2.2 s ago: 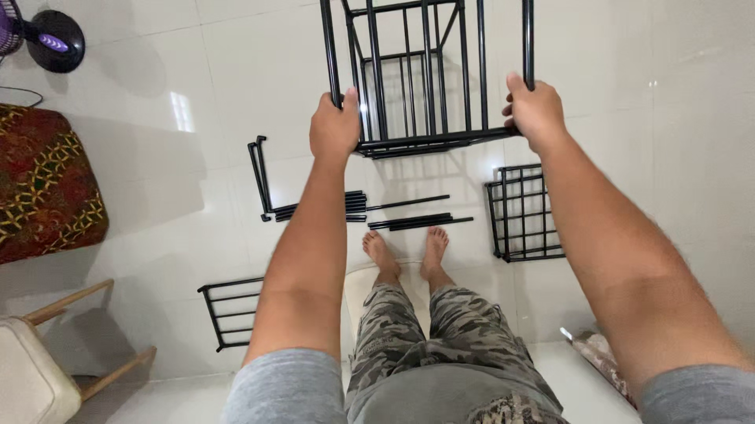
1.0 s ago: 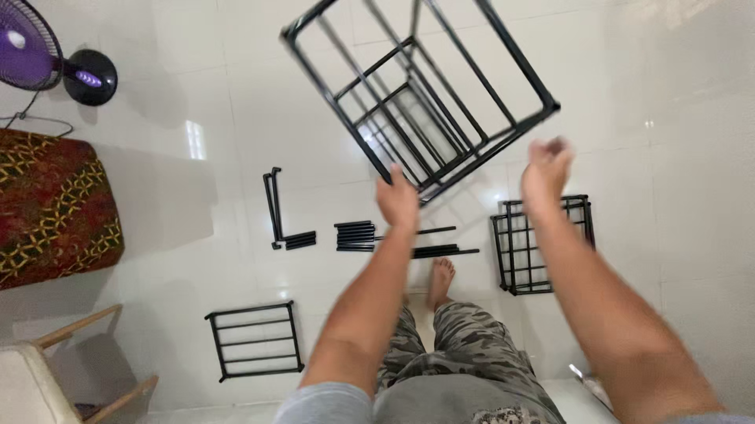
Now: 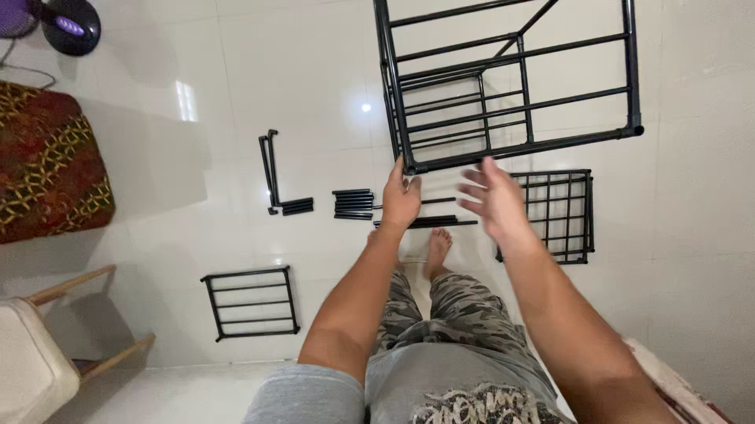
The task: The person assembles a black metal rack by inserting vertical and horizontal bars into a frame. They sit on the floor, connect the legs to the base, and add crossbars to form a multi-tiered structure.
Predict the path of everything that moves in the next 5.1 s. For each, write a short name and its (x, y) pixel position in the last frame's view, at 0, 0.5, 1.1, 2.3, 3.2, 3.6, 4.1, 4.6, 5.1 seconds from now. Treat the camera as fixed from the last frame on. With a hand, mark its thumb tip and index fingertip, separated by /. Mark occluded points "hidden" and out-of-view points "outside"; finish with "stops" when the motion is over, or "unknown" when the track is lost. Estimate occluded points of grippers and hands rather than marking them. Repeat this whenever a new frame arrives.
black metal rack frame: (501, 82) (495, 95) (499, 100) (475, 94) (467, 80) (505, 75) (501, 70) (505, 82) (492, 94)
left hand: (416, 179)/(401, 155) (423, 184)/(410, 152) (411, 154)/(425, 156) (412, 155)/(411, 143) (401, 165)/(402, 153) (423, 153)/(423, 139) (435, 142)/(435, 135) (455, 201)/(453, 185) (392, 140)/(386, 110)
right hand: (492, 162)/(482, 165) (458, 149)/(448, 158) (460, 146)/(453, 157) (415, 155)/(425, 140) (392, 159)/(408, 147) (421, 79)/(448, 54) (405, 79)/(443, 34) (436, 183)/(409, 132) (485, 156)/(476, 120)

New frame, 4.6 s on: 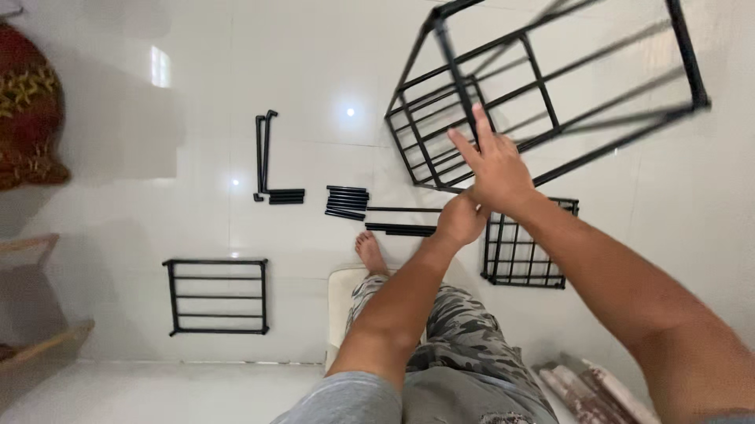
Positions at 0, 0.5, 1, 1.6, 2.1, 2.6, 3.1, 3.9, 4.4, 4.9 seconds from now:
black metal rack frame: (543, 88) (560, 96) (549, 89) (575, 74) (636, 46) (710, 8) (673, 17) (680, 5) (717, 102) (717, 102)
left hand: (488, 202)/(486, 186) (429, 141)/(425, 112) (432, 129)/(435, 110) (459, 86)/(441, 50) (515, 68)/(502, 20) (532, 29)/outside outside (520, 47)/(495, 5) (437, 178)/(421, 174) (419, 183)/(407, 175)
right hand: (475, 184)/(453, 133) (526, 158)/(522, 123) (456, 130)/(441, 104) (485, 122)/(493, 93) (631, 112)/(611, 126) (646, 89)/(675, 86) (643, 21)/outside (619, 101)/(658, 86) (468, 238)/(475, 211) (438, 181)/(433, 153)

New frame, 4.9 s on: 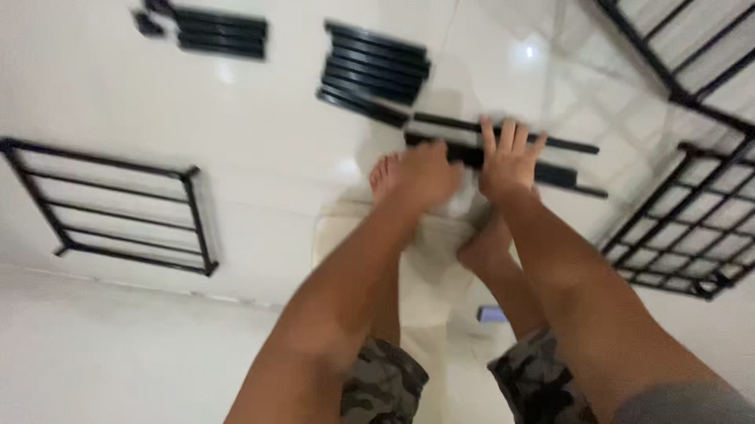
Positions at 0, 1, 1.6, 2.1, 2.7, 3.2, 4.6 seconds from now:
long black metal rod: hidden (575, 283) hidden hidden outside outside outside
long black metal rod: hidden (556, 277) outside hidden outside outside outside
left hand: (458, 175)/(442, 156) (561, 407)/(558, 393) outside outside outside outside (536, 116)/(506, 98)
right hand: (490, 164)/(492, 117) (514, 341)/(519, 292) outside unknown

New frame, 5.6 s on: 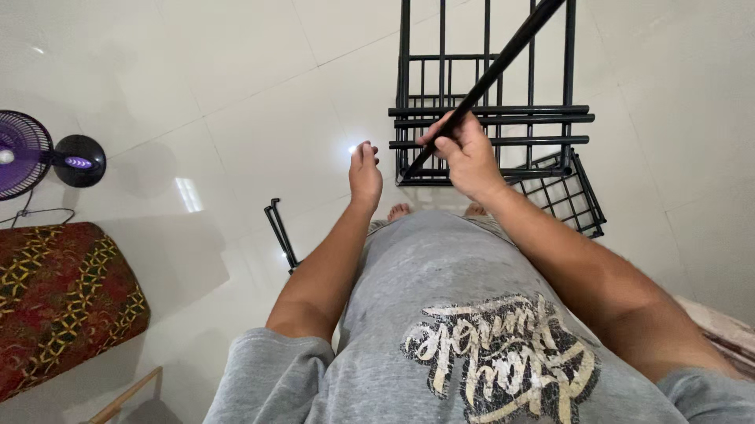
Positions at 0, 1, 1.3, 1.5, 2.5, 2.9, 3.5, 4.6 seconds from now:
long black metal rod: (486, 80) (428, 116) (405, 139) (408, 136) (375, 143) hidden hidden (357, 163)
long black metal rod: (490, 141) (490, 141) (490, 141) (490, 141) (490, 141) (490, 141) (456, 147) outside
left hand: (368, 148)/(371, 143) (407, 169)/(402, 155) (404, 165)/(402, 145) (403, 163)/(403, 142) (457, 35)/(432, 8) (462, 71)/(437, 26) (449, 87)/(419, 28) (556, 148)/(562, 131)
right hand: (439, 140)/(439, 126) (408, 157)/(407, 146) (401, 162)/(404, 152) (401, 160)/(400, 149) (385, 171)/(392, 158) (387, 158)/(385, 147) (438, 159)/(438, 141) (625, 124)/(633, 123)

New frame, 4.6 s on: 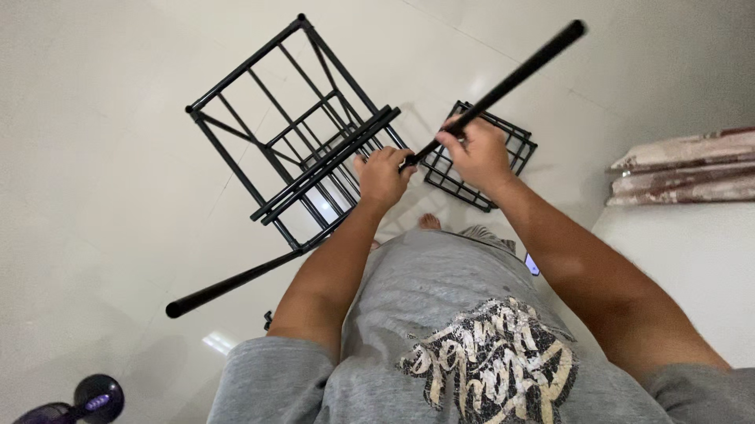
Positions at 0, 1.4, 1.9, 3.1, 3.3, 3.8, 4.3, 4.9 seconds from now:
long black metal rod: (234, 281) (234, 281) (234, 281) (234, 281) (234, 281) (234, 281) (263, 281) (165, 352)
long black metal rod: (495, 94) (460, 147) (439, 142) (401, 169) (400, 172) (446, 217) stops
left hand: (416, 172)/(412, 156) (423, 180)/(414, 173) (424, 178)/(418, 169) (421, 163)/(419, 170) (418, 166)/(416, 176) (382, 214)/(357, 173) (256, 216)/(237, 205) (33, 368)/(41, 356)
right hand: (440, 135)/(446, 129) (430, 174)/(430, 164) (422, 174)/(427, 165) (335, 125)/(360, 93) (342, 130)/(362, 100) (382, 106)/(381, 84) (154, 263)/(188, 202) (398, 284)/(410, 282)

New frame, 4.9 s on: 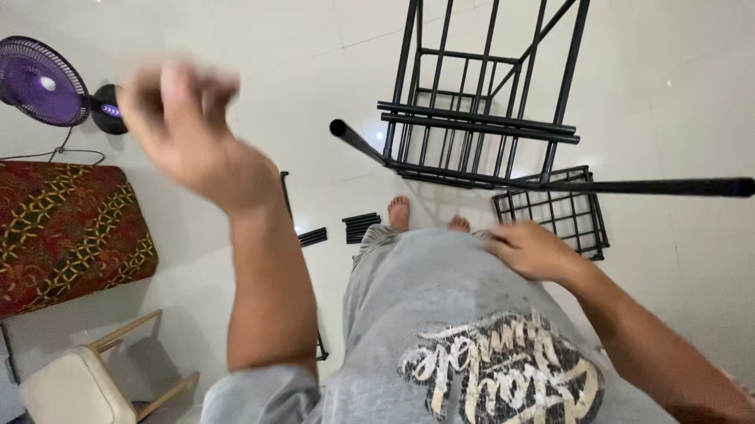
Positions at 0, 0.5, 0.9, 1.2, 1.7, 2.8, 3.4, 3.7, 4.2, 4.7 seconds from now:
black metal rack frame: (478, 94) (462, 85) (474, 99) (467, 116) (489, 61) stops
long black metal rod: (477, 118) (477, 118) (477, 118) (477, 118) (477, 118) (673, 6) (552, 139) (590, 122) (572, 138) (583, 143)
left hand: (211, 90)/(217, 85) (440, 179)/(442, 182) (426, 173)/(432, 176) (373, 142)/(378, 141) (348, 140)/(353, 140) (511, 151)/(509, 135) (524, 154)/(525, 142) (525, 155)/(524, 144) (552, 163)/(545, 139) (537, 164)/(541, 152)
right hand: (490, 239)/(499, 245) (574, 67)/(576, 62) (556, 94)/(545, 95) (512, 177)/(502, 184) (472, 204)/(469, 211) (566, 108)/(562, 108) (539, 151)/(536, 143) (541, 148)/(538, 140) (561, 156)/(559, 129) (588, 86)/(580, 100)

